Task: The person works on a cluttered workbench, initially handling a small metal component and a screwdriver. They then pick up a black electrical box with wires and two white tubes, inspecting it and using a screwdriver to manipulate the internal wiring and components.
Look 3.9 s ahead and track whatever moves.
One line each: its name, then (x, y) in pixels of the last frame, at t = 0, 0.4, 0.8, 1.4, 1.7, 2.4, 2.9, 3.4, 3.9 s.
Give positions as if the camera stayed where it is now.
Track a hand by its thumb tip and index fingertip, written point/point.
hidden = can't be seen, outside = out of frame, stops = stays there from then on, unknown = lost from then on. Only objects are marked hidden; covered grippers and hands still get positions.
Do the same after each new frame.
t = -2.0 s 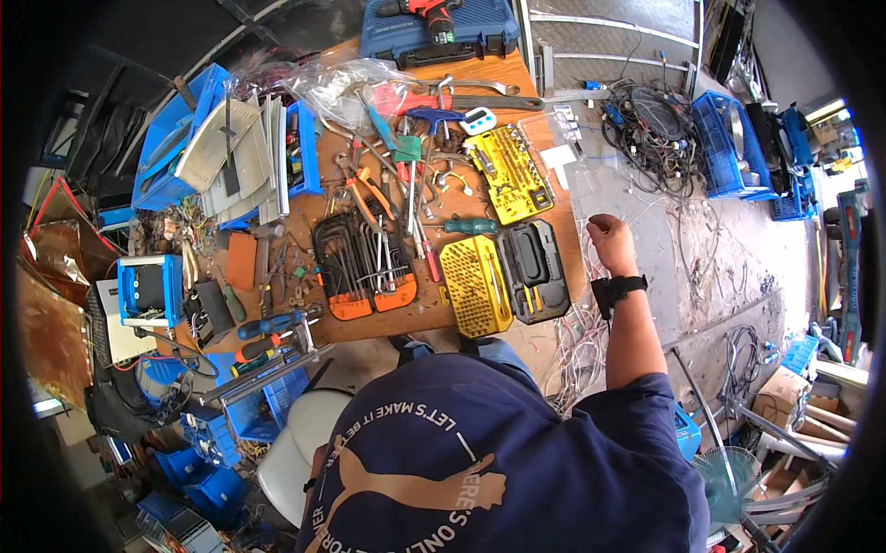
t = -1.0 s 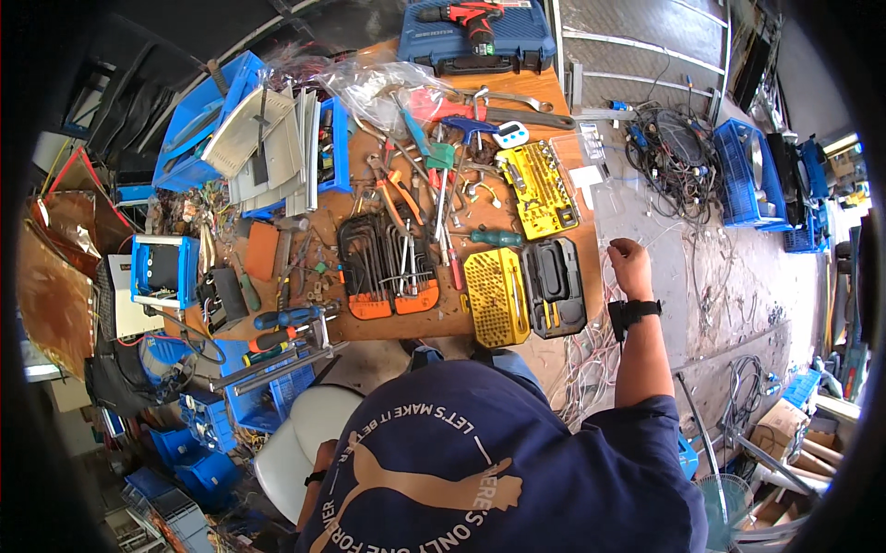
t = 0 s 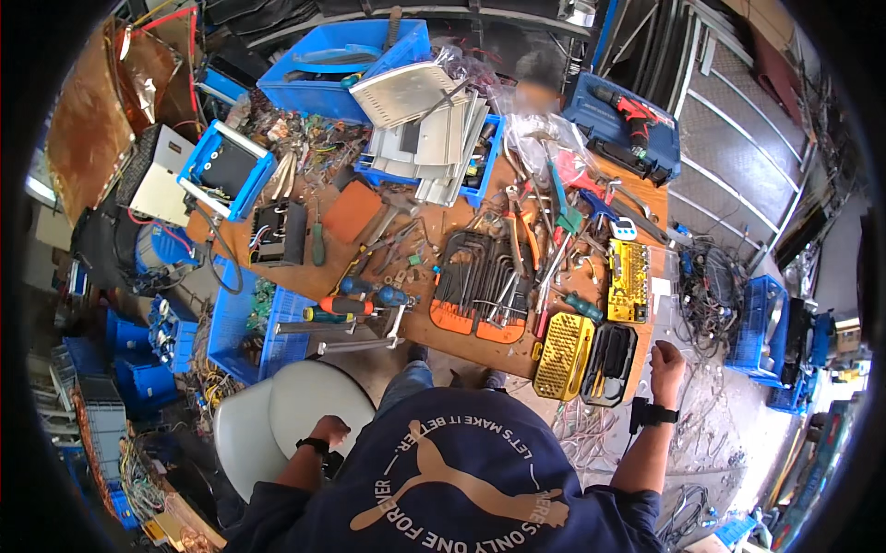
left hand: (343, 438)/(344, 436) (322, 396)/(323, 397) (310, 375)/(306, 375) (268, 369)/(263, 371) (264, 351)/(257, 349) (250, 328)/(248, 324) (255, 311)/(251, 313) (259, 302)/(257, 302) (240, 312)/(245, 307)
right hand: (655, 350)/(656, 344) (598, 385)/(605, 380) (540, 418)/(548, 411) (500, 432)/(505, 426) (486, 428)/(491, 423) (396, 381)/(405, 382) (416, 364)/(420, 363) (348, 347)/(354, 343) (228, 266)/(231, 258)

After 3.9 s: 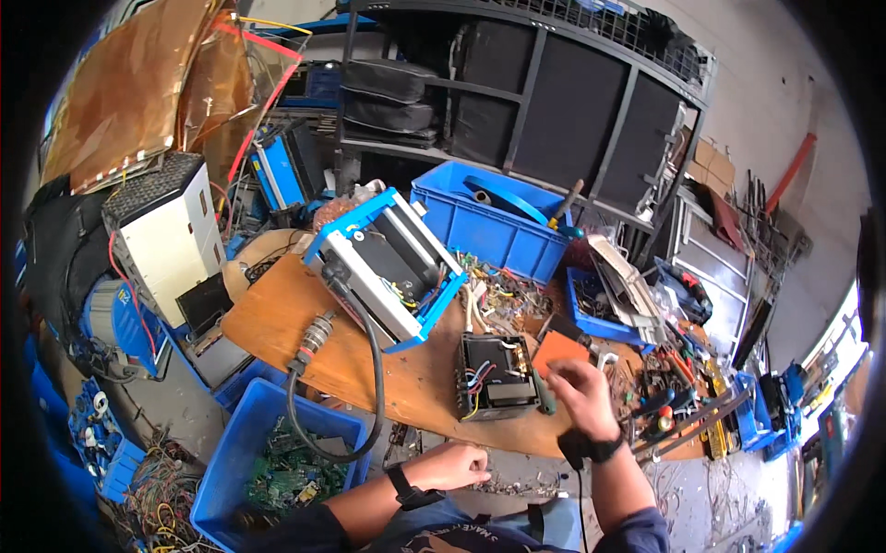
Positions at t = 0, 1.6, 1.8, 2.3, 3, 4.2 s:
black electrical box with wires and two white tubes: (496, 375) (493, 369) (493, 368) (496, 380) (509, 395) (513, 393)
left hand: (491, 476)/(482, 469) (473, 380)/(456, 363) (479, 380)/(459, 362) (485, 401)/(467, 369) (493, 399)/(471, 362) (493, 400)/(473, 363)
right hand: (553, 383)/(553, 372) (537, 386)/(537, 377) (539, 388)/(537, 377) (540, 407)/(542, 387) (534, 434)/(539, 411) (535, 430)/(540, 409)

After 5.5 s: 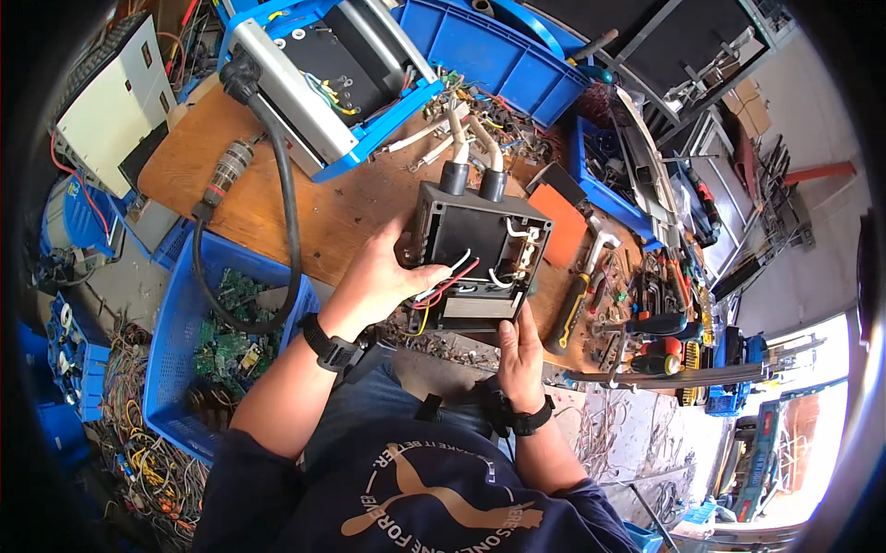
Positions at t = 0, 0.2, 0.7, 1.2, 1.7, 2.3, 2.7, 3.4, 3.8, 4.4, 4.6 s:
black electrical box with wires and two white tubes: (475, 263) (478, 261) (479, 255) (476, 253) (481, 248) (480, 248) (482, 255) (480, 246) (477, 236) stops
left hand: (445, 272)/(426, 207) (448, 269)/(429, 205) (454, 265)/(433, 200) (456, 256)/(433, 198) (460, 249)/(438, 203) (459, 251)/(442, 197) (454, 262)/(439, 193) (449, 247)/(440, 207) (450, 226)/(443, 204) (444, 213)/(441, 210) (443, 218)/(438, 208)
right hand: (502, 325)/(515, 295) (504, 323)/(517, 293) (505, 318)/(520, 287) (510, 314)/(525, 281) (515, 314)/(530, 277) (513, 319)/(528, 283) (512, 325)/(526, 289) (523, 280)/(533, 246) (525, 268)/(532, 239) (526, 260)/(530, 232) (525, 258)/(529, 234)

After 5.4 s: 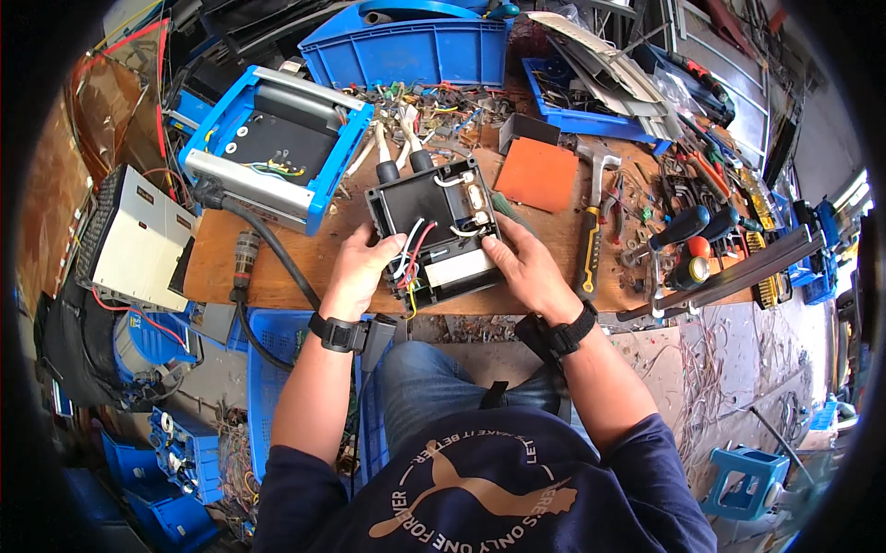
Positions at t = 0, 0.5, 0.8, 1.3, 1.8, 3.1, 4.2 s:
left hand: (400, 236)/(401, 223) (399, 236)/(401, 222) (400, 241)/(400, 226) (398, 241)/(398, 224) (403, 239)/(400, 223) (411, 270)/(387, 227) (412, 263)/(387, 223)
right hand: (488, 243)/(493, 214) (514, 271)/(519, 248) (498, 280)/(494, 263) (532, 255)/(535, 239) (524, 287)/(524, 277) (506, 300)/(499, 263) (513, 259)/(525, 223)

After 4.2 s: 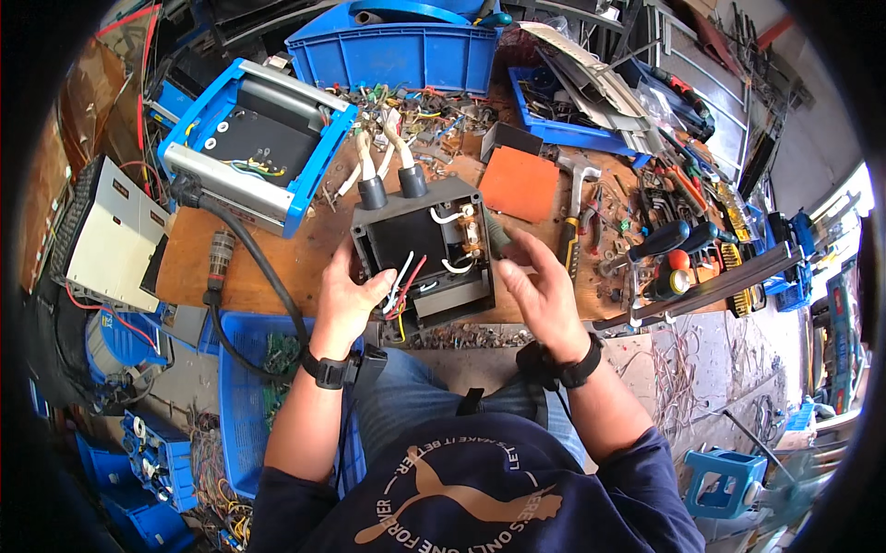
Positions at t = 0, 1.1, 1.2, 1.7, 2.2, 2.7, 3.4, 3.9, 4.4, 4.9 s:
black electrical box with wires and two white tubes: (425, 254) (445, 249) (452, 240) (460, 225) (467, 240) (449, 235) (392, 218) (373, 232) (373, 291) (390, 308)
left hand: (397, 270)/(371, 229) (411, 266)/(389, 202) (419, 251)/(397, 193) (425, 218)/(411, 183) (434, 244)/(414, 182) (419, 259)/(395, 174) (370, 258)/(331, 182) (346, 281)/(314, 206) (337, 345)/(312, 295) (322, 333)/(373, 333)
right hand: (501, 269)/(511, 234) (511, 215)/(501, 203) (522, 204)/(505, 202) (529, 178)/(519, 173) (544, 196)/(517, 186) (525, 206)/(511, 184) (450, 191)/(452, 169) (417, 244)/(442, 195) (420, 336)/(441, 273) (461, 337)/(453, 297)

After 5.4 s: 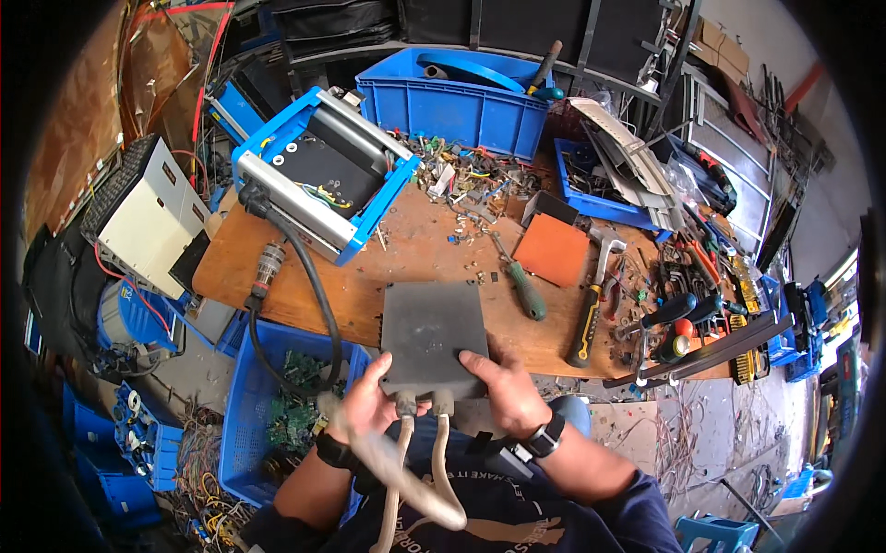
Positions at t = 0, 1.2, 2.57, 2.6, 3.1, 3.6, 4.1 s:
black electrical box with wires and two white tubes: (433, 339) (411, 332) (409, 298) (408, 299) (408, 300) (415, 295) (428, 272)
left hand: (385, 352)/(419, 357) (399, 363)/(409, 362) (384, 340)/(387, 346) (385, 341)/(388, 347) (375, 328)/(384, 352) (383, 324)/(388, 333) (384, 311)/(384, 319)
right hand: (467, 353)/(460, 329) (468, 307)/(471, 290) (448, 259)/(451, 254) (448, 259)/(451, 253) (452, 260)/(459, 251) (453, 260)/(459, 252) (458, 235)/(470, 229)

